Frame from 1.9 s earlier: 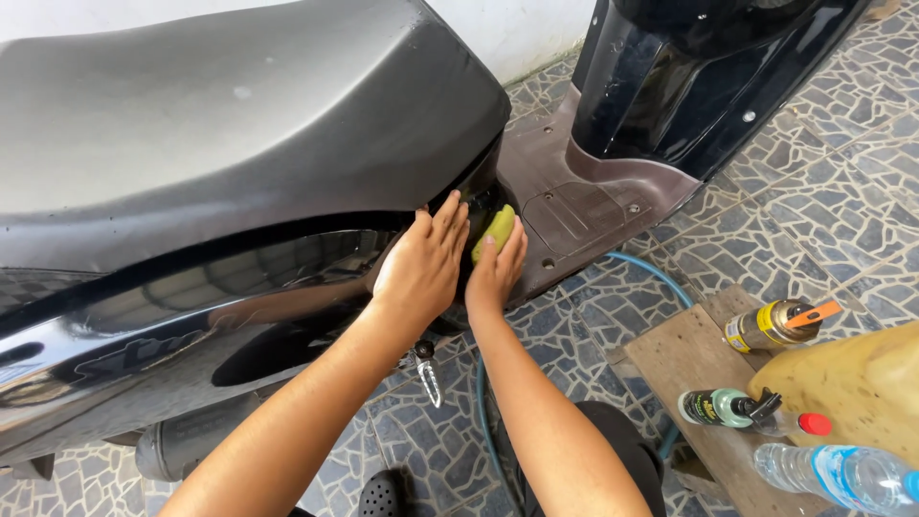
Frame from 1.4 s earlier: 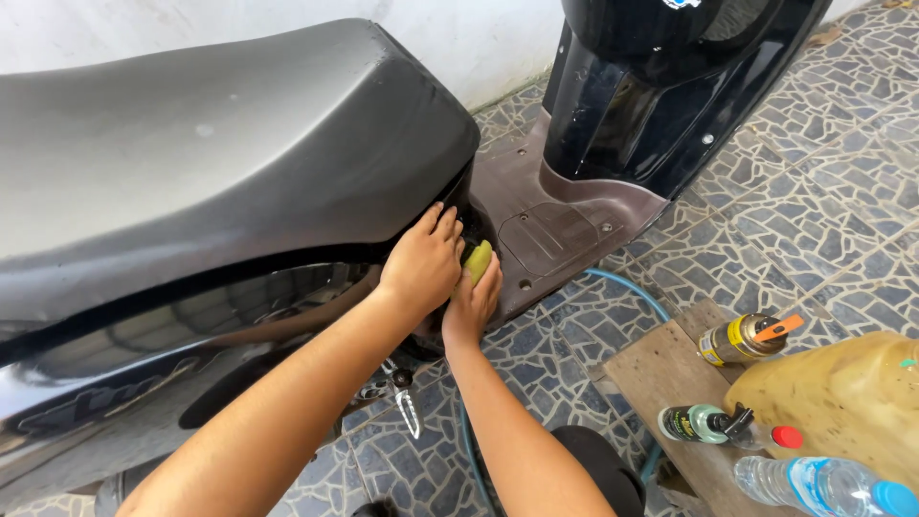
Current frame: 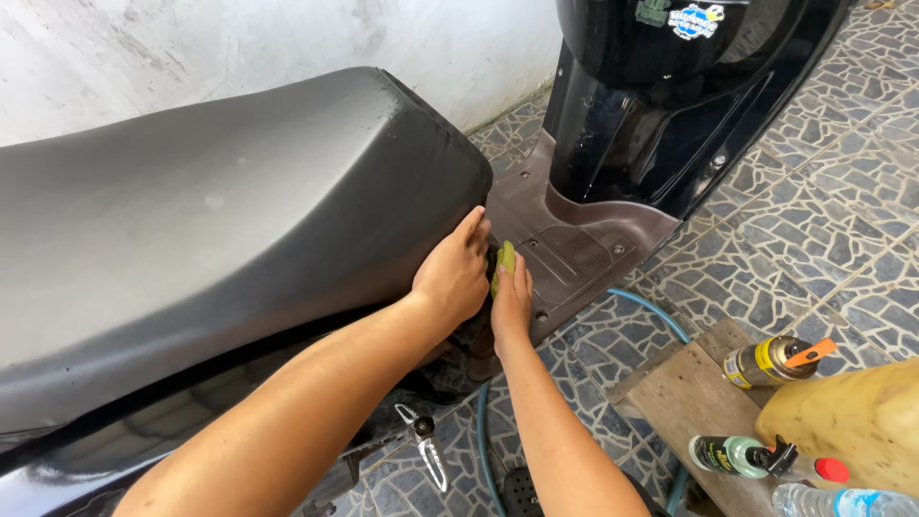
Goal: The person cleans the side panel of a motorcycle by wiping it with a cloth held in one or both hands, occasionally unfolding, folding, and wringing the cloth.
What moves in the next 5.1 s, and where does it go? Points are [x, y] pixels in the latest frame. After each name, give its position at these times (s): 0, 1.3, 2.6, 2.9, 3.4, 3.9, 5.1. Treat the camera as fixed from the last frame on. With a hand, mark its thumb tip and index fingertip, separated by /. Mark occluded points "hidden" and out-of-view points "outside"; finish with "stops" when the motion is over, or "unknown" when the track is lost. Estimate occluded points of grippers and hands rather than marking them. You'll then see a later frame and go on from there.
yellow-green folded cloth: [504, 263] [499, 264] [493, 287] [490, 293] stops
left hand: [479, 285]/[475, 265] [478, 291]/[477, 267] [478, 287]/[478, 268] [477, 294]/[477, 272] [488, 307]/[487, 271] [480, 294]/[485, 271] [472, 292]/[479, 275]
right hand: [502, 265]/[515, 249] [499, 266]/[511, 244] [470, 301]/[493, 278] [468, 303]/[497, 277] [478, 303]/[507, 280] stops

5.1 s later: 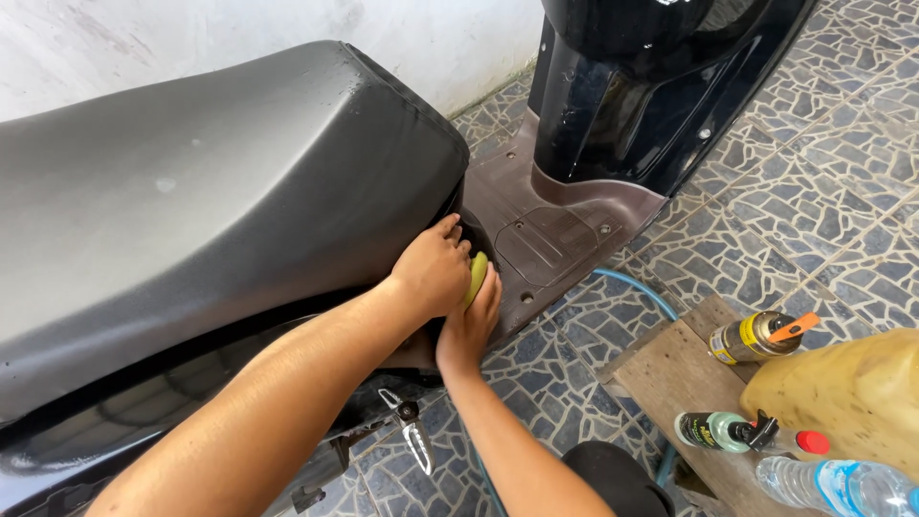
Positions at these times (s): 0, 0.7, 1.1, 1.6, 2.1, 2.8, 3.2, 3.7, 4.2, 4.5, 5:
left hand: [453, 274]/[460, 257] [455, 279]/[459, 257] [457, 278]/[462, 258] [454, 276]/[459, 255] [453, 273]/[459, 254] [455, 276]/[457, 259] [455, 275]/[458, 260] [456, 277]/[460, 261] [460, 285]/[465, 253] [460, 280]/[467, 252] [481, 287]/[477, 253]
right hand: [456, 292]/[485, 261] [454, 284]/[479, 260] [453, 295]/[482, 266] [450, 289]/[479, 263] [459, 280]/[484, 252] [448, 296]/[478, 268] [459, 284]/[483, 255] [466, 275]/[494, 253] [448, 295]/[479, 262] [450, 300]/[486, 265] [462, 285]/[493, 253]

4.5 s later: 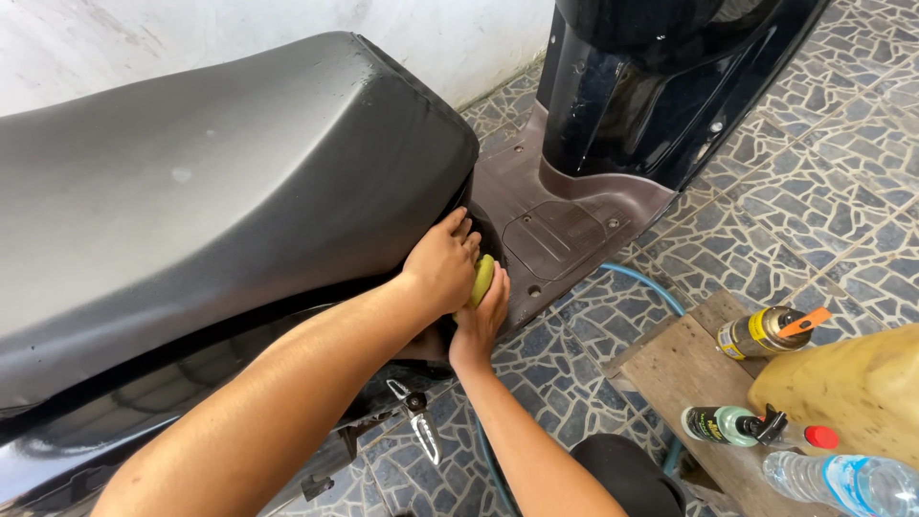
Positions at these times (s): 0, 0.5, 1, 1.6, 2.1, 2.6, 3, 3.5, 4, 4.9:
yellow-green folded cloth: [482, 277] [491, 267] [488, 250] [497, 256] [499, 251] [499, 253] [497, 267] [497, 270] [495, 267] [474, 325]
left hand: [468, 276]/[474, 248] [489, 283]/[485, 249] [476, 273]/[475, 237] [473, 269]/[475, 237] [474, 273]/[476, 238] [476, 275]/[476, 238] [486, 290]/[489, 260] [485, 289]/[489, 261] [476, 287]/[486, 261] [483, 297]/[491, 267]
right hand: [458, 296]/[493, 261] [469, 281]/[500, 250] [482, 257]/[503, 228] [495, 257]/[509, 237] [499, 254]/[510, 239] [498, 256]/[510, 242] [477, 274]/[503, 251] [470, 279]/[504, 257] [473, 278]/[504, 255] [460, 323]/[487, 292]

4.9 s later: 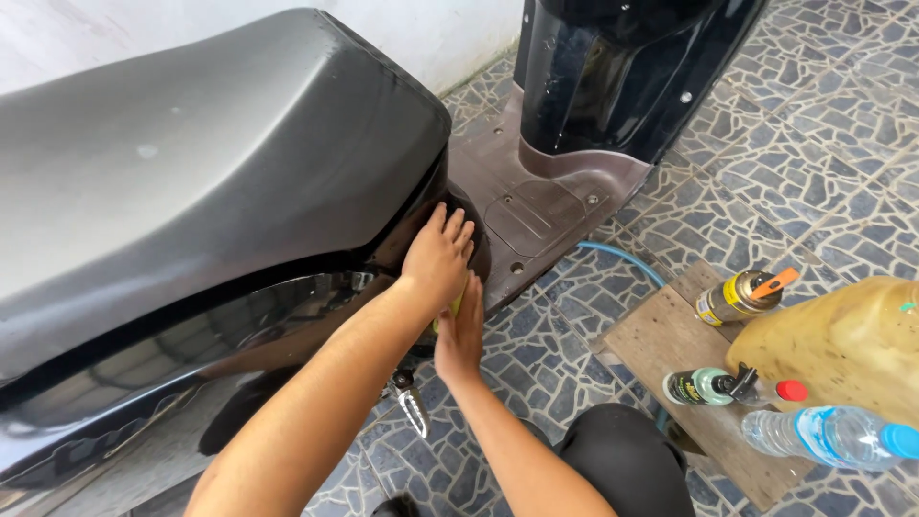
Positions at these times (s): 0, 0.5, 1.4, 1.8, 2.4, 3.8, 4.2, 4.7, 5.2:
yellow-green folded cloth: [455, 300] [459, 298] [453, 289] [421, 300] [420, 308] [435, 337] [453, 322] [448, 319] [421, 324]
left hand: [462, 272]/[470, 243] [462, 283]/[475, 247] [422, 294]/[430, 257] [380, 314]/[399, 267] [387, 302]/[392, 264] [383, 315]/[397, 278] [412, 333]/[426, 300] [415, 331]/[425, 303] [341, 347]/[377, 300]
right hand: [440, 298]/[467, 268] [443, 310]/[471, 272] [433, 297]/[468, 268] [414, 307]/[438, 261] [416, 310]/[437, 266] [419, 346]/[456, 318] [440, 329]/[475, 304] [431, 335]/[467, 302] [388, 346]/[435, 297]

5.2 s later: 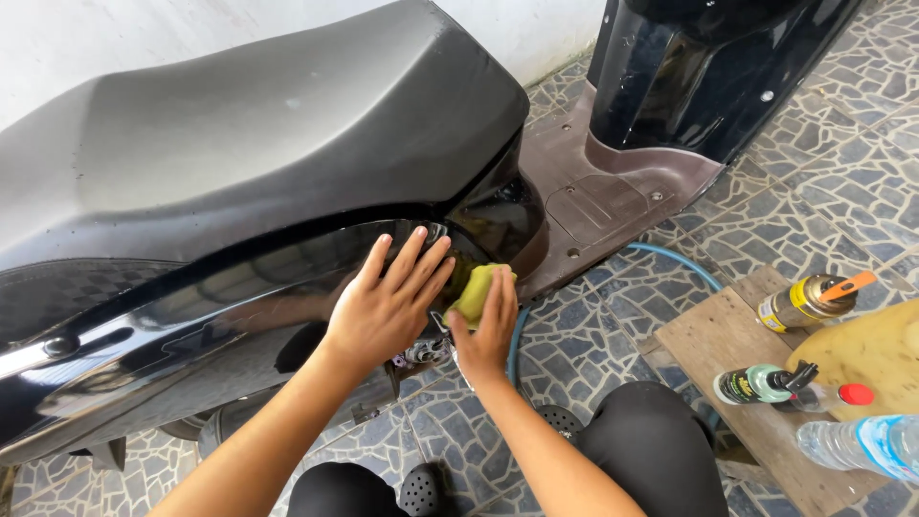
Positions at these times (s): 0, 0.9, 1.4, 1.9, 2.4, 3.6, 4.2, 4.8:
yellow-green folded cloth: [480, 292] [427, 248] [432, 235] [443, 233] [448, 255] [429, 251] stops
left hand: [414, 294]/[450, 254] [378, 271]/[386, 228] [377, 265]/[378, 215] stops
right hand: [448, 308]/[494, 267] [408, 278]/[429, 220] [405, 261]/[428, 201] [429, 252]/[457, 197] [430, 281]/[473, 231] [425, 265]/[435, 223] [401, 280]/[417, 228] [401, 277]/[426, 227]

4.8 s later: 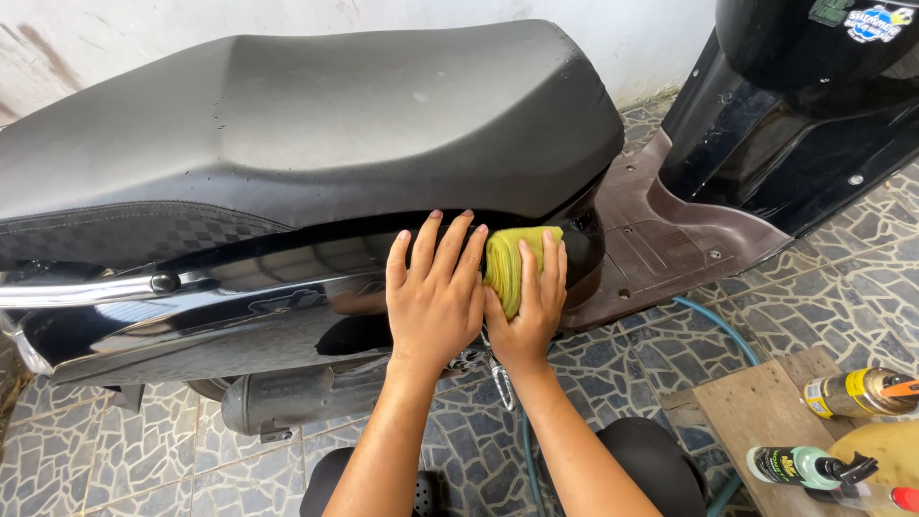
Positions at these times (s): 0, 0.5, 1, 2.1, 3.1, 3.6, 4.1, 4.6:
yellow-green folded cloth: [518, 264] [518, 255] [511, 261] [514, 256] [503, 251] [491, 263] [472, 260] [504, 253]
left hand: [473, 270]/[485, 224] [477, 272]/[487, 225] [473, 277]/[477, 228] [468, 280]/[474, 231] [399, 273]/[385, 227] [401, 275]/[389, 228] [407, 279]/[397, 231] [408, 281]/[396, 231]
right hand: [485, 283]/[521, 240] [501, 278]/[522, 220] [486, 286]/[511, 238] [484, 277]/[520, 230] [489, 265]/[522, 219] [462, 280]/[501, 228] [434, 285]/[460, 226] [473, 273]/[508, 224]

